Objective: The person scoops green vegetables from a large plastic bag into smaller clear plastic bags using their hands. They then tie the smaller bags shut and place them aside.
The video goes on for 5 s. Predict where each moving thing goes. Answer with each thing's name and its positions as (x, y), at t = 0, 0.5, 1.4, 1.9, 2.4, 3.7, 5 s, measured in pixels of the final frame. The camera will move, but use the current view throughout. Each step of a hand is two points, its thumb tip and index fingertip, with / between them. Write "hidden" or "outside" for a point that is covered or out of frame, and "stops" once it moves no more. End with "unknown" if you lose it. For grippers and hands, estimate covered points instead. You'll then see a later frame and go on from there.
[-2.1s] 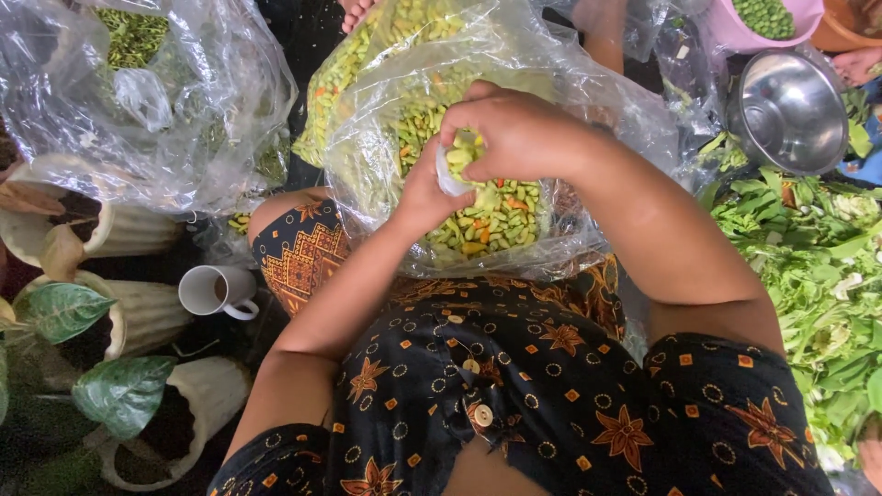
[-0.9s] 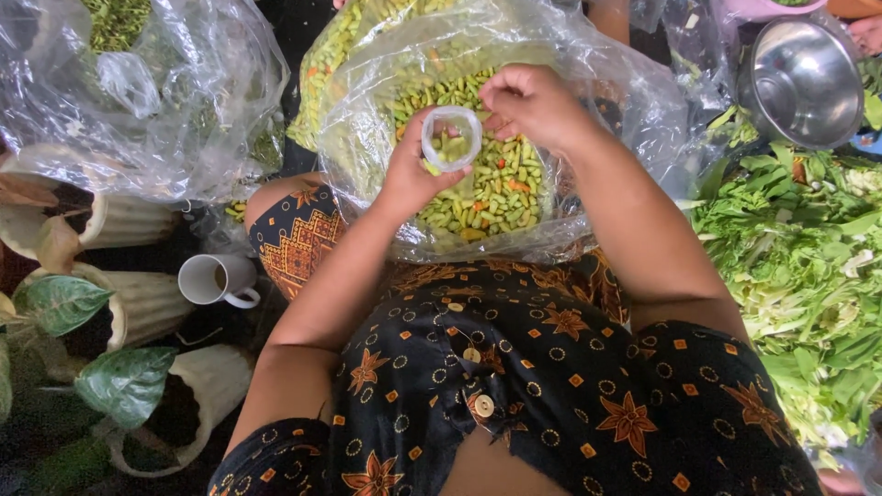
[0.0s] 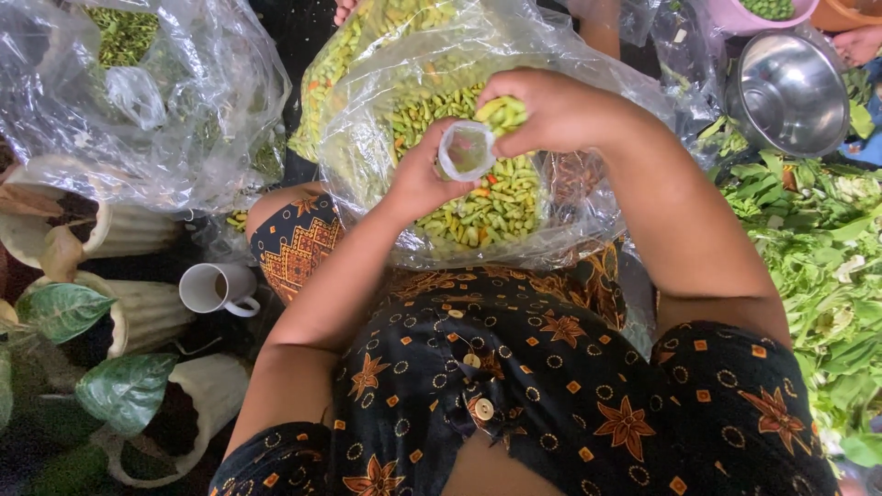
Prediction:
small clear plastic bag: (466, 152) (463, 149) (461, 158) (453, 166) (460, 175) (484, 193) (468, 176)
left hand: (479, 185)/(465, 126) (476, 181)/(461, 125) (481, 183)/(462, 123) (440, 167)/(429, 130) (442, 170)/(436, 143) (463, 203)/(467, 199) (459, 170)/(466, 163)
right hand: (503, 154)/(482, 115) (492, 111)/(481, 114) (483, 148)/(463, 135) (467, 151)/(456, 130) (473, 191)/(465, 132) (537, 192)/(529, 193) (461, 184)/(469, 176)

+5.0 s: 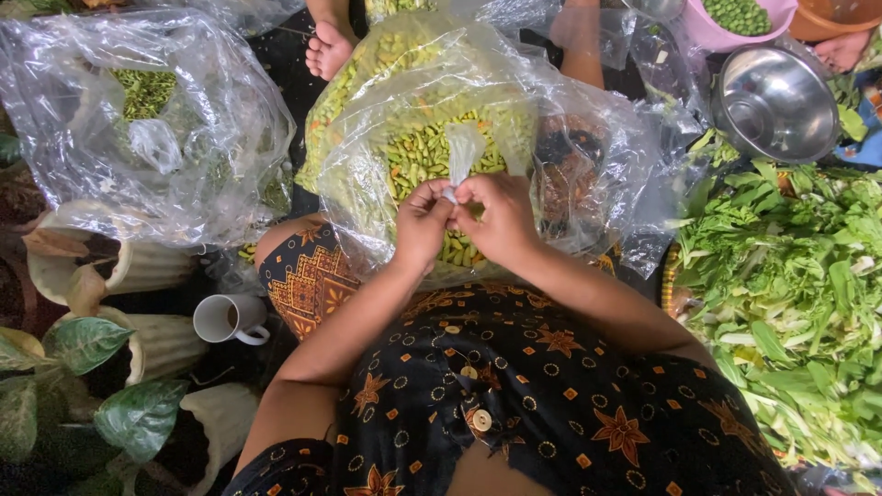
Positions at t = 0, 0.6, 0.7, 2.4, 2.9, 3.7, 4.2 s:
small clear plastic bag: hidden hidden hidden hidden (695, 131) (580, 123) (511, 177)
left hand: (450, 195)/(456, 189) (458, 201)/(462, 206) (459, 205)/(464, 209) outside/(408, 13) (508, 202)/(521, 178) (570, 201)/(571, 198) (483, 251)/(477, 255)
right hand: (453, 208)/(459, 200) (460, 202)/(456, 192) (461, 204)/(458, 196) (672, 150)/(672, 144) (689, 155)/(674, 161) (738, 143)/(744, 142) (509, 251)/(505, 250)

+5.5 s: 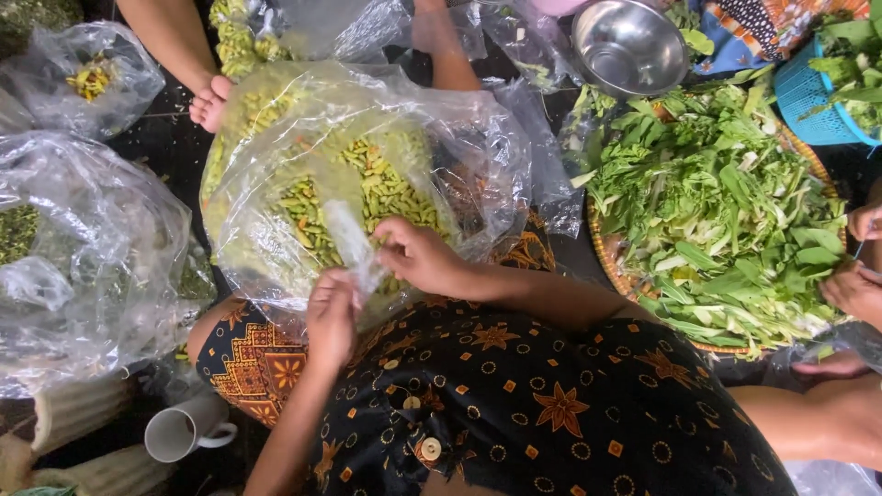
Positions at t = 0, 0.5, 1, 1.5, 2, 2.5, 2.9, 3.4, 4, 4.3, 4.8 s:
small clear plastic bag: (353, 248) (360, 259) (355, 247) (357, 249) (349, 247) (340, 269) (298, 324) (322, 280) (349, 218) (349, 215) (300, 246)
left hand: (351, 276)/(356, 279) (386, 287)/(367, 269) (380, 280)/(375, 278) (342, 264)/(335, 253) (359, 259)/(354, 253) (362, 266)/(335, 234) (336, 329)/(290, 285) (353, 280)/(311, 239) (384, 226)/(368, 213) (380, 233)/(347, 193) (336, 243)/(285, 211)
right hand: (380, 251)/(377, 232) (380, 244)/(368, 234) (392, 238)/(372, 233) (381, 241)/(378, 247) (376, 251)/(364, 243) (351, 248)/(341, 249) (279, 224)/(275, 188) (356, 267)/(346, 248) (352, 222)/(323, 209) (333, 204)/(324, 197) (380, 299)/(354, 250)

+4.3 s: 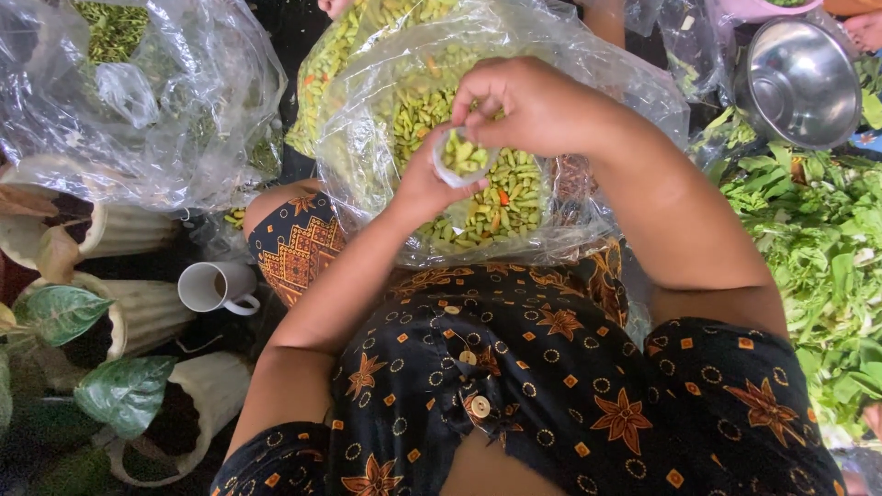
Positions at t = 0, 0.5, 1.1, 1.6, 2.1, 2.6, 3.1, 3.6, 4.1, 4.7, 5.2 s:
small clear plastic bag: (463, 156) (409, 168) (456, 163) (450, 164) (431, 160) (449, 168) (447, 167) (454, 163) (457, 169) (451, 176) (463, 200)
left hand: (488, 186)/(469, 131) (444, 179)/(410, 126) (476, 190)/(459, 132) (475, 186)/(460, 135) (459, 183)/(417, 110) (472, 190)/(433, 113) (470, 193)/(423, 107) (437, 166)/(426, 129) (434, 156)/(435, 132) (476, 190)/(468, 191) (484, 205)/(475, 218)
right hand: (467, 139)/(463, 129) (454, 251)/(444, 191) (488, 146)/(467, 123) (484, 120)/(473, 115) (477, 242)/(456, 207) (479, 158)/(455, 121) (481, 136)/(470, 136) (472, 148)/(465, 121) (484, 147)/(474, 115) (463, 171)/(447, 163) (486, 190)/(467, 188)

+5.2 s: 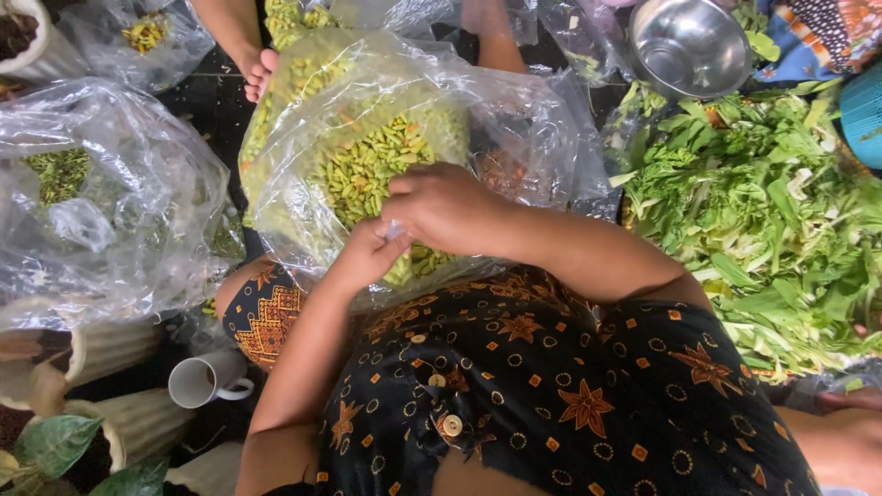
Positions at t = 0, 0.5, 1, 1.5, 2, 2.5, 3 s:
small clear plastic bag: (395, 234) (402, 238) (410, 242) (395, 209) (414, 232) (419, 264) (394, 217)
left hand: (420, 233)/(417, 247) (431, 252)/(427, 239) (438, 249)/(437, 252) (397, 235)/(404, 242) (392, 242)/(401, 236) (383, 215)/(388, 210) (378, 208)/(385, 201)
right hand: (408, 220)/(390, 223) (390, 241)/(387, 233) (385, 217)/(375, 206) (451, 127)/(436, 105) (450, 226)/(432, 227) (406, 201)/(398, 217) (387, 208)/(391, 199)

